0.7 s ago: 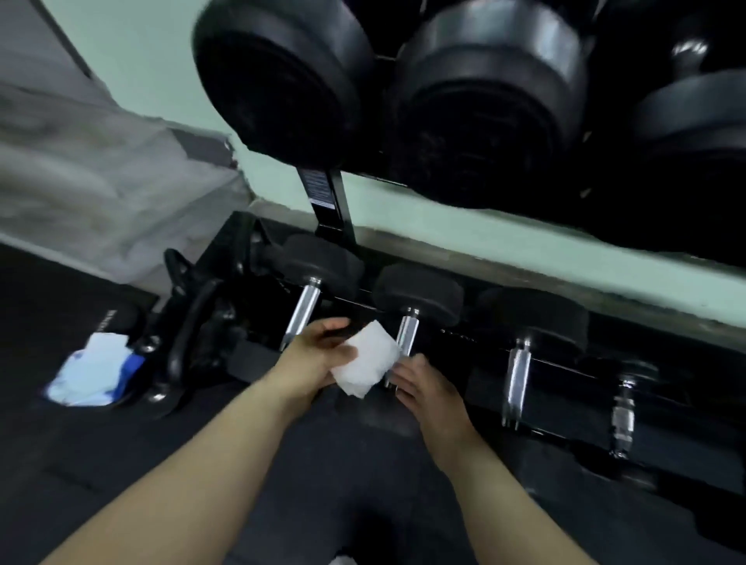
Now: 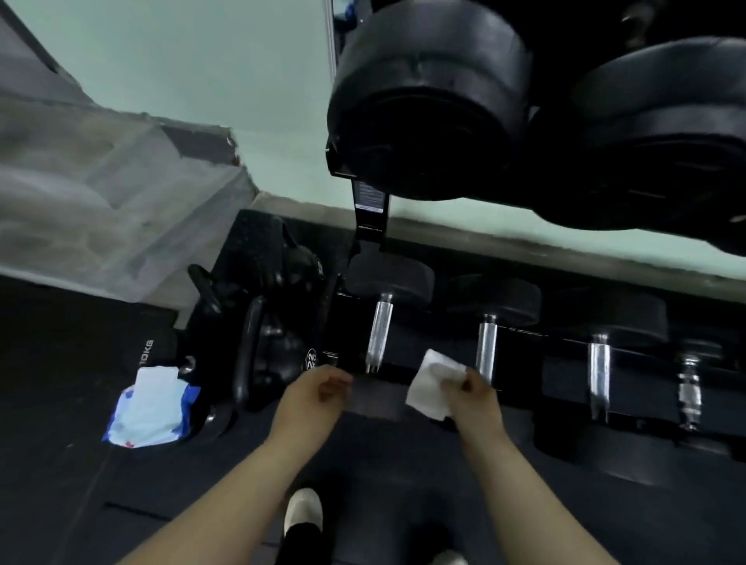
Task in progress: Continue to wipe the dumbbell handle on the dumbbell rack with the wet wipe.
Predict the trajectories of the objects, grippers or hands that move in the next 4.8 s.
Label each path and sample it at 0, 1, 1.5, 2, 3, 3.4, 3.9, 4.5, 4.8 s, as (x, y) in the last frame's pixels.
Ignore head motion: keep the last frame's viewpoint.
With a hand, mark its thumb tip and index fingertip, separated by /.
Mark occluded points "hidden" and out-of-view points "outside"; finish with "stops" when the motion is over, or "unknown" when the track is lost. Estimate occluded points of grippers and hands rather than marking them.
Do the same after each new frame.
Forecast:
white wet wipe: (434, 384) (369, 325) (372, 304) (391, 319) (378, 348) (332, 337) (372, 324) (372, 345) (372, 317)
left hand: (343, 390)/(358, 384) (366, 388)/(361, 382) (364, 384)/(363, 374) (359, 389)/(362, 378) (360, 352)/(358, 324) (336, 327)/(328, 329) (375, 322)/(369, 333) (363, 352)/(368, 349) (371, 319)/(375, 317)
right hand: (450, 370)/(450, 363) (375, 329)/(370, 324) (376, 309)/(371, 301) (390, 312)/(385, 312) (379, 342)/(374, 338) (380, 345)/(371, 347) (390, 346)/(379, 355) stops

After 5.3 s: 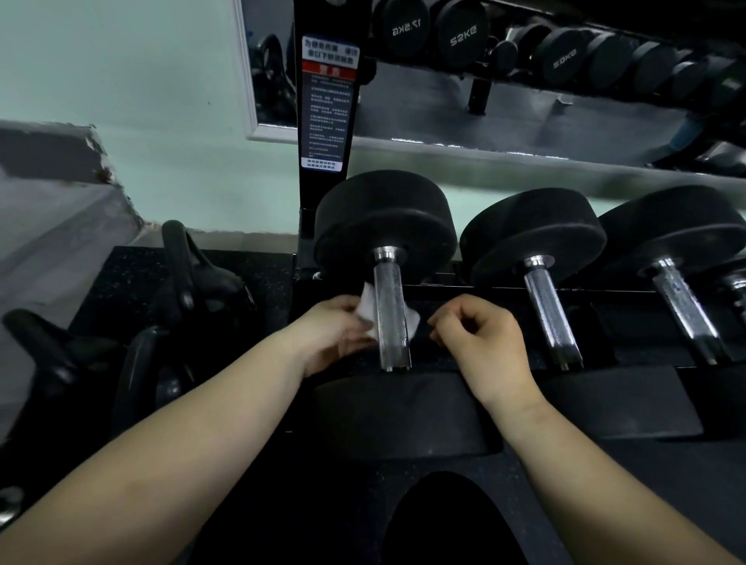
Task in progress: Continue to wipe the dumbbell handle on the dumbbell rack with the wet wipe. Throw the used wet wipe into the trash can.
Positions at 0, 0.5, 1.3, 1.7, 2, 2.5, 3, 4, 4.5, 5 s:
white wet wipe: (382, 315) (387, 337) (353, 257) hidden hidden hidden hidden outside outside outside
left hand: (372, 327)/(381, 307) (377, 345)/(389, 324) (347, 247)/(336, 224) unknown
right hand: (435, 315)/(425, 330) (437, 315)/(429, 332) (432, 263)/(419, 273) unknown

